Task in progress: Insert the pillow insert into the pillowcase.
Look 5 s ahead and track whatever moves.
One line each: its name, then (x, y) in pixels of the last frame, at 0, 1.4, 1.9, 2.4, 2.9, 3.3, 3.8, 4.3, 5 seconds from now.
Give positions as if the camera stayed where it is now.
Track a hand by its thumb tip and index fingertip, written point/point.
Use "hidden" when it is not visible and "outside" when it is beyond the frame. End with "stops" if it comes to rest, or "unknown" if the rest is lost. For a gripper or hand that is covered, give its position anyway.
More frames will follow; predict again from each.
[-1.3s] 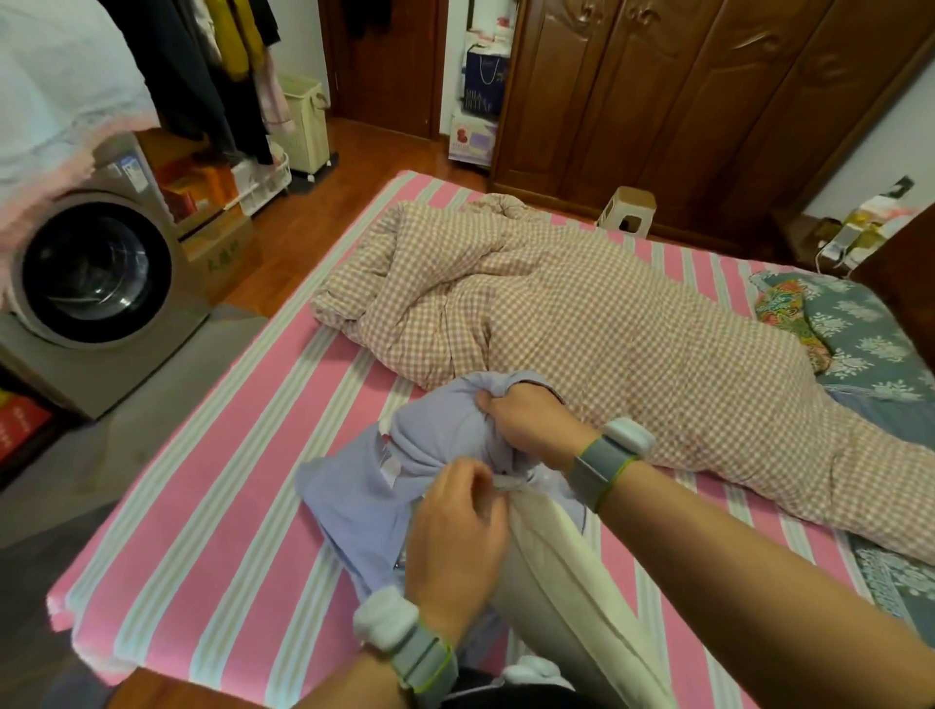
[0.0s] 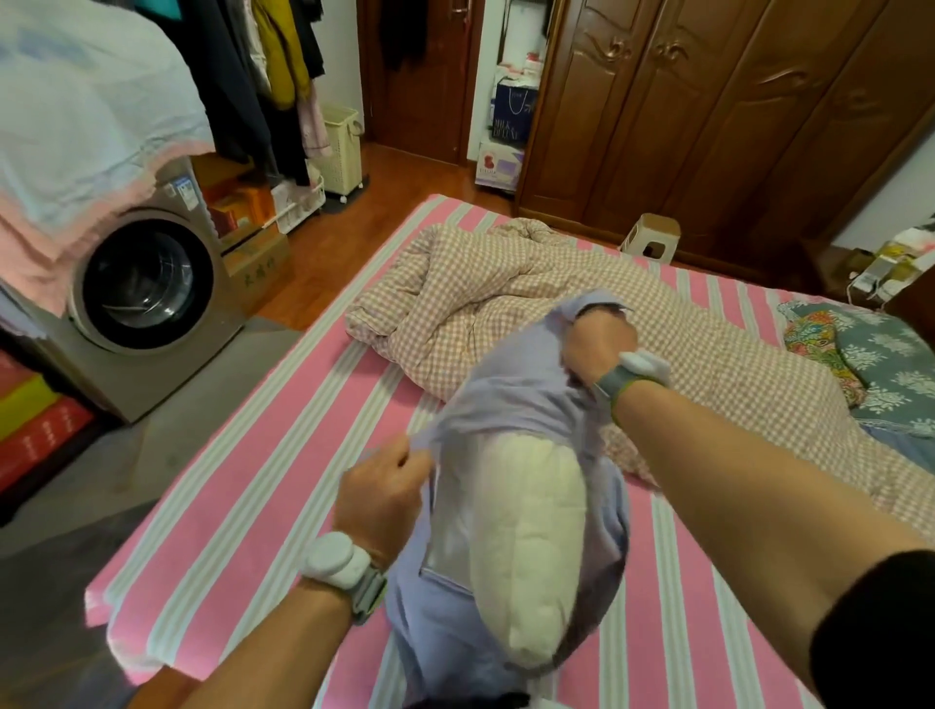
lavender cat-print pillowcase: (511, 395) (539, 516) (529, 476) (419, 460) (521, 513) (519, 533) (492, 510) (485, 499) (646, 637)
cream pillow insert: (526, 534) (585, 630) (544, 604) (553, 504) (466, 630) (479, 637) (465, 618) (452, 617) (442, 609)
left hand: (399, 464)/(408, 482) (551, 488)/(543, 477) (529, 450)/(521, 459) (468, 379)/(453, 370) (451, 485)/(454, 478) (479, 503)/(493, 481) (452, 482)/(471, 466) (466, 469)/(465, 479) (467, 551)/(461, 555)
right hand: (574, 338)/(587, 337) (580, 406)/(571, 422) (569, 575)/(603, 532) (638, 444)/(638, 434) (551, 525)/(543, 508) (574, 557)/(558, 514) (520, 520)/(521, 503) (508, 514)/(503, 501) (514, 524)/(498, 489)

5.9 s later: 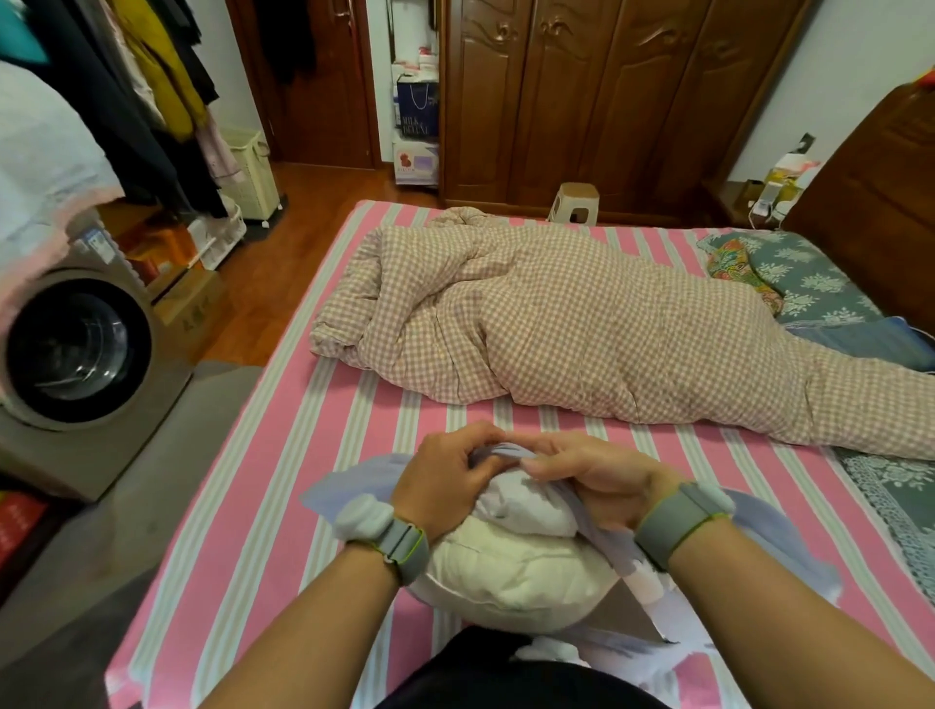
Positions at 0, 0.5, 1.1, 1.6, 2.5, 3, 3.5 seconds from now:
lavender cat-print pillowcase: (526, 490) (533, 507) (584, 546) (583, 560) (557, 562) (521, 485) (510, 497)
cream pillow insert: (514, 570) (511, 575) (526, 542) (508, 521) (498, 526) (521, 552) (527, 553)
left hand: (509, 451)/(510, 446) (498, 463)/(480, 469) (496, 511)/(473, 509) (491, 511)/(514, 516) (472, 482)/(490, 476) (464, 457)/(502, 452) (474, 464)/(509, 456)
right hand: (508, 475)/(468, 461) (504, 495)/(472, 472) (489, 468)/(463, 441) (492, 447)/(478, 427) (489, 478)/(460, 448) (556, 508)/(529, 505) (512, 484)/(496, 466)

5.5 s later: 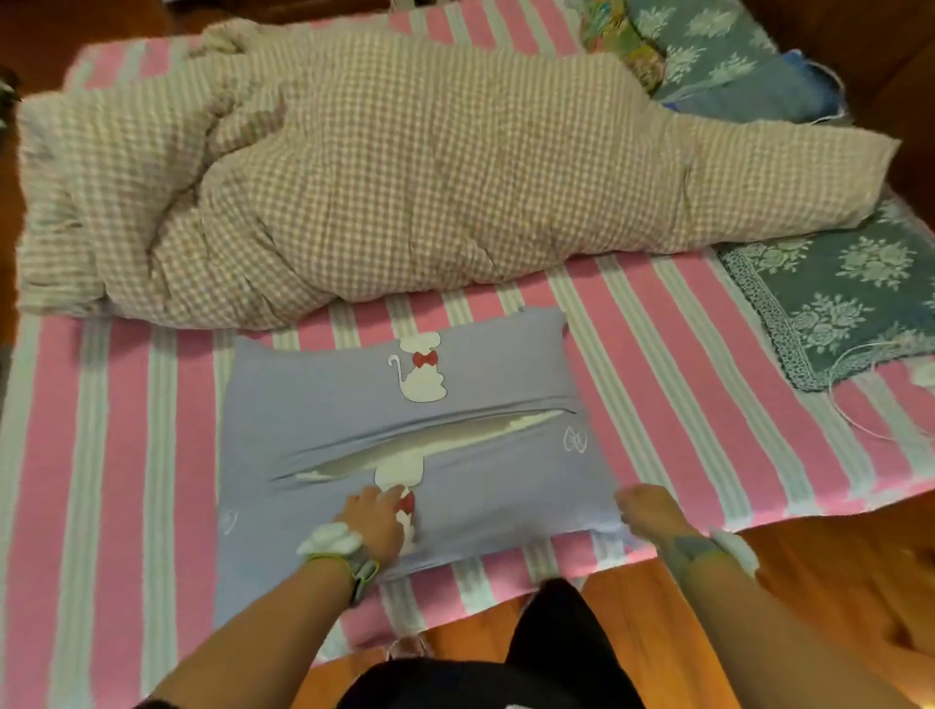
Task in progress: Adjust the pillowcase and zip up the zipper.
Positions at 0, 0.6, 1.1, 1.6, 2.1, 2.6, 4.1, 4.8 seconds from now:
lavender cat-print pillowcase: (416, 424) (443, 420) (435, 455) (271, 309) (334, 343) (378, 316) (436, 453) (443, 445)
cream pillow insert: (438, 439) (450, 436) (448, 435) (445, 425) (441, 412) (435, 393) (430, 430) (441, 427)
left hand: (397, 525)/(406, 501) (492, 475)/(492, 478) (437, 454)/(440, 460) outside (98, 326)/(90, 344) (46, 147)/(85, 141) (430, 583)/(429, 533) (362, 492)/(352, 485)
right hand: (625, 500)/(615, 506) (583, 421)/(577, 444) (602, 434)/(595, 437) outside (279, 66)/(303, 144) (540, 101)/(532, 114) (669, 468)/(675, 485) (555, 395)/(551, 392)

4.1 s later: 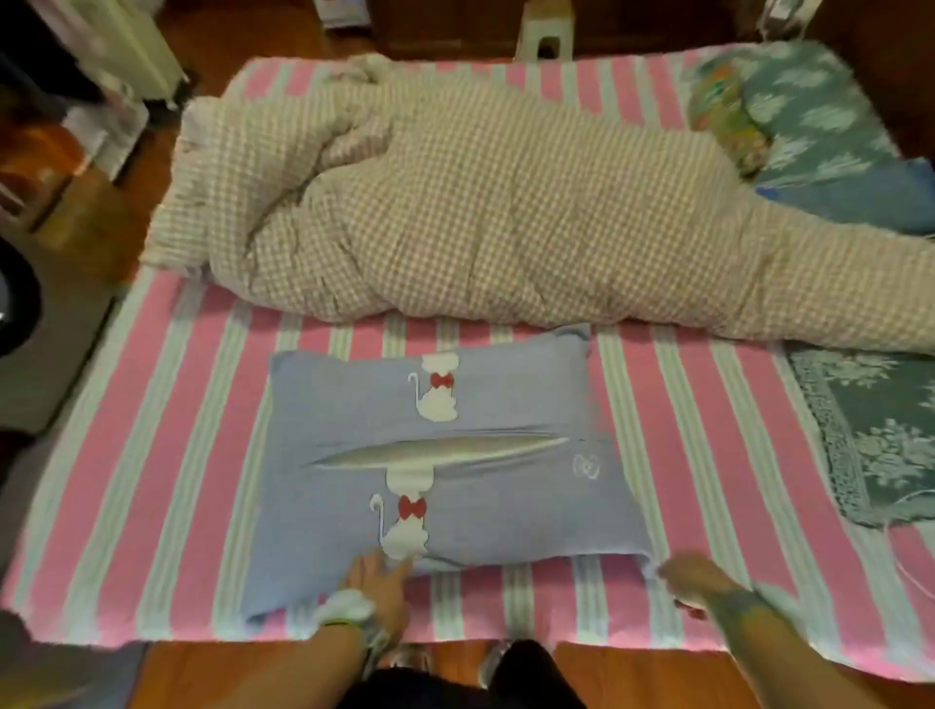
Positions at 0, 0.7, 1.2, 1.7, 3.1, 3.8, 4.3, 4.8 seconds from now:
lavender cat-print pillowcase: (438, 475) (449, 469) (433, 450) (438, 441) (449, 464) (369, 376) (351, 345) (428, 463)
cream pillow insert: (438, 452) (451, 451) (506, 427) (423, 458) (450, 481) (367, 452) (399, 475) (419, 489)
left hand: (397, 598)/(411, 549) (365, 491)/(358, 481) (347, 461)/(348, 454) (318, 514)/(315, 488) (368, 367)/(353, 379) (180, 269)/(175, 307) (172, 292)/(167, 308) (334, 374)/(337, 351)
right hand: (667, 562)/(669, 582) (571, 451)/(568, 447) (560, 435)/(558, 431) (519, 494)/(527, 480) (511, 365)/(519, 358) (588, 243)/(587, 271) (553, 265)/(553, 271) (538, 329)/(548, 319)

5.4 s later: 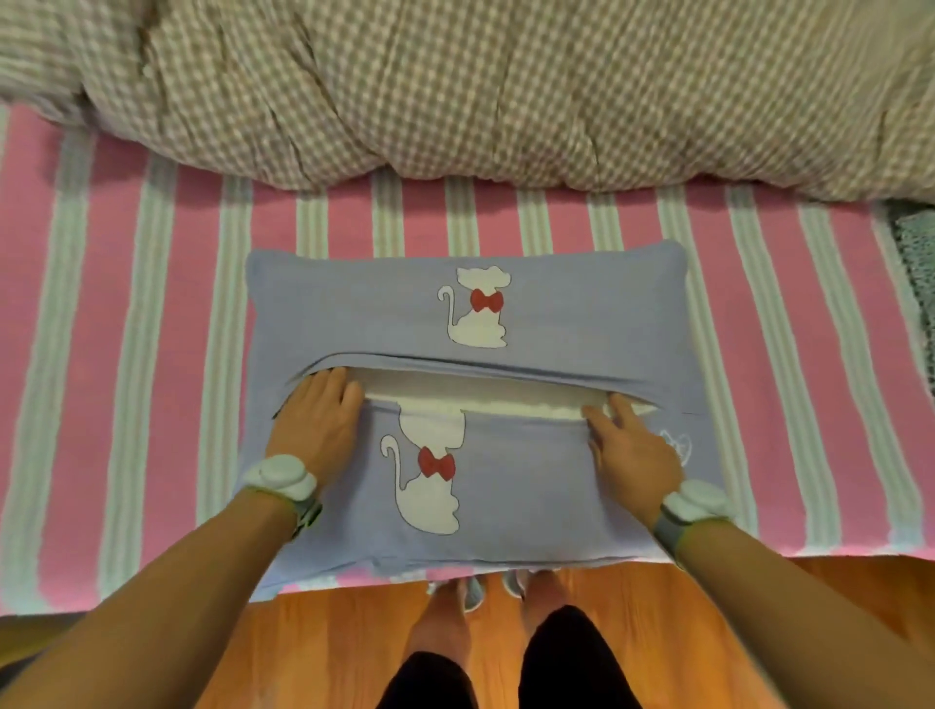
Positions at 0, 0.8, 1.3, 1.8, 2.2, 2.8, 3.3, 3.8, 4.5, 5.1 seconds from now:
lavender cat-print pillowcase: (482, 424) (480, 406) (479, 405) (476, 397) (475, 407) (471, 408) (452, 420) (440, 430) (433, 417) (426, 410)
left hand: (336, 403)/(343, 403) (331, 404)/(331, 404) (366, 422)/(347, 404) (351, 390)/(362, 372) (334, 466)/(354, 456) (293, 395)/(302, 392) (241, 423)/(245, 409) (260, 445)/(258, 425) (252, 434)/(259, 417) (251, 449)/(267, 424)
right hand: (600, 434)/(597, 410) (622, 397)/(643, 398) (480, 437)/(492, 394) (477, 425)/(493, 396) (486, 439)/(492, 430) (426, 454)/(445, 412) (296, 457)/(285, 421) (281, 416)/(280, 414) (280, 415)/(290, 419) (290, 416)/(293, 416)

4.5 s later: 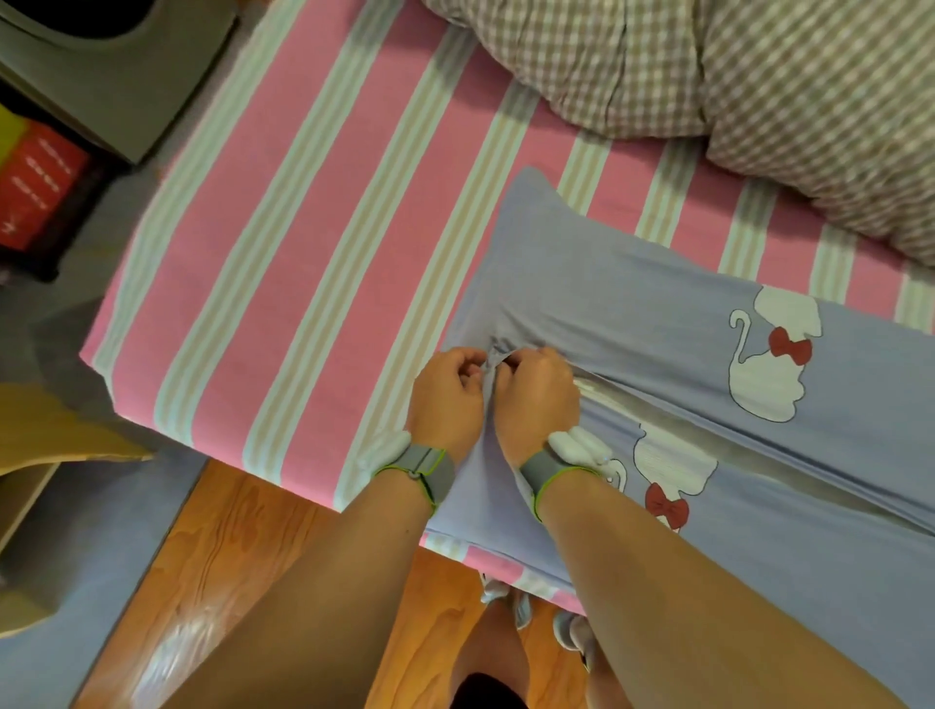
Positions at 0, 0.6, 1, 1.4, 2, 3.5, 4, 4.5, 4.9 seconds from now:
lavender cat-print pillowcase: (709, 446) (704, 434) (713, 432) (734, 461) (742, 449) (773, 458) (771, 473) (728, 463) (747, 464)
left hand: (472, 367)/(481, 352) (460, 381)/(483, 363) (497, 382)/(491, 359) (494, 399)/(489, 385) (493, 376)/(494, 370) (779, 434)/(777, 429) (756, 476)/(765, 473) (651, 489)/(668, 440) (641, 487)/(665, 452)
right hand: (511, 361)/(512, 369) (516, 366)/(513, 367) (519, 359)/(525, 362) (528, 361)/(527, 365) (762, 444)/(761, 447) outside outside outside (898, 569)/(892, 536)

